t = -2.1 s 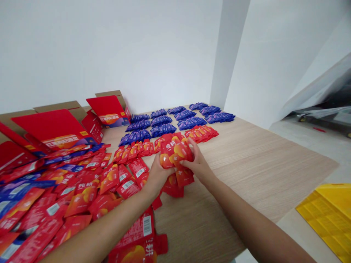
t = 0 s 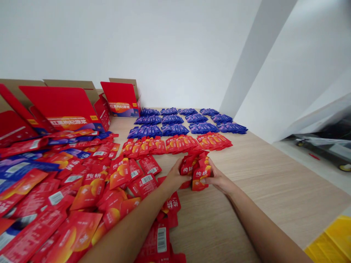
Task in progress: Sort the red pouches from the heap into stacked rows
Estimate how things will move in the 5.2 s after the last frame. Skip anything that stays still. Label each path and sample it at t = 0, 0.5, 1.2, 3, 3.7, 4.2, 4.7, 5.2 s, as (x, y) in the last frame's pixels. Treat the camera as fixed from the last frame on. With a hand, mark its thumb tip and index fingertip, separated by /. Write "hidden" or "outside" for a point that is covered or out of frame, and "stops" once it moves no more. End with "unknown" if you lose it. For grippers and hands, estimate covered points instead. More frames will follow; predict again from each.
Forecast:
left hand: (194, 178)/(190, 156) (191, 169)/(186, 156) (191, 163)/(188, 160) (177, 161)/(177, 159) (178, 162)/(180, 160) (179, 163)/(182, 160) stops
right hand: (201, 181)/(199, 158) (195, 167)/(199, 157) (196, 164)/(194, 159) unknown

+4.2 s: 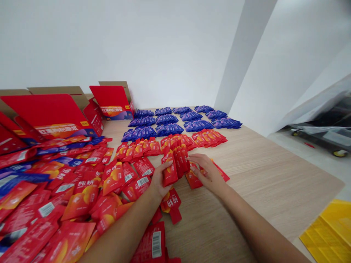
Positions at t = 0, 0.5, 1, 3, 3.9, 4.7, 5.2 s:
bunch of red pouches: (185, 165) (185, 165) (186, 166) (198, 168) (194, 167) (188, 172) (187, 167)
left hand: (173, 163)/(176, 160) (174, 163)/(177, 159) (174, 164)/(178, 161) (198, 176)/(195, 168) unknown
right hand: (192, 168)/(186, 159) (192, 171)/(187, 163) (187, 172)/(187, 164) (197, 168)/(202, 153) (194, 164)/(198, 161) (197, 179)/(191, 155) (191, 185)/(187, 158)

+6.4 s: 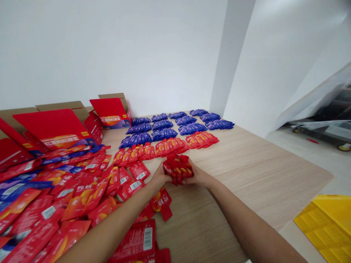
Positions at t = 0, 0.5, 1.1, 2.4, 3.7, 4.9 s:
bunch of red pouches: (178, 168) (180, 164) (180, 164) (180, 164) (180, 169) (187, 166)
right hand: (182, 184)/(178, 158) (182, 174)/(184, 154) (186, 166)/(185, 154) (178, 175)/(185, 149) (177, 174)/(182, 152) (183, 160)/(184, 155)

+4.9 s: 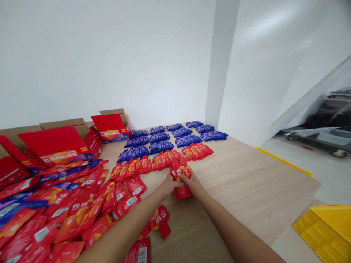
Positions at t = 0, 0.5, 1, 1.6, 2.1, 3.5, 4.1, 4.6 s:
bunch of red pouches: (181, 179) (210, 166) (234, 140) (227, 145) stops
small pile of loose red pouches: (124, 213) (124, 213) hidden hidden hidden hidden (102, 239) (96, 249)
left hand: (185, 183)/(181, 170) (206, 161)/(203, 159) (237, 145)/(234, 143) (235, 152)/(222, 143) (230, 152)/(220, 143) (226, 182)/(224, 162) (100, 203)/(105, 193) (114, 210)/(118, 193)
right hand: (178, 173)/(180, 168) (207, 156)/(203, 159) (229, 142)/(232, 140) (221, 142)/(228, 137) (232, 139)/(232, 139) (220, 148)/(217, 141) (145, 203)/(140, 195) (123, 214)/(124, 198)

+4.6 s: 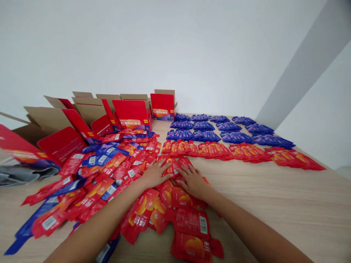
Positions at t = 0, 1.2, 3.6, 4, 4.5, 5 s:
small pile of loose red pouches: (178, 201) (247, 220) hidden hidden hidden hidden
heap of red and blue pouches: (93, 179) (93, 179) (113, 176) (108, 174) (103, 171) (101, 168)
left hand: (172, 176)/(171, 164) (251, 201)/(243, 182) (92, 234)/(92, 208) (79, 229)/(82, 199) (72, 217)/(76, 191) (70, 204)/(75, 183)
right hand: (178, 182)/(177, 170) (260, 213)/(249, 195) (124, 209)/(115, 201) (112, 220)/(106, 193) (102, 210)/(95, 186) (94, 202)/(91, 180)

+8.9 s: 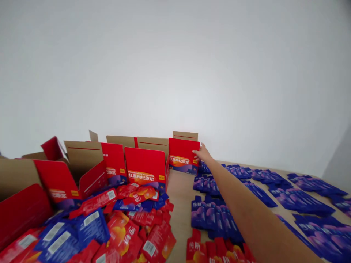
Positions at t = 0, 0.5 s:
open red cardboard box: (184, 154) (187, 138)
right hand: (194, 150)/(198, 145) (200, 132)/(200, 133)

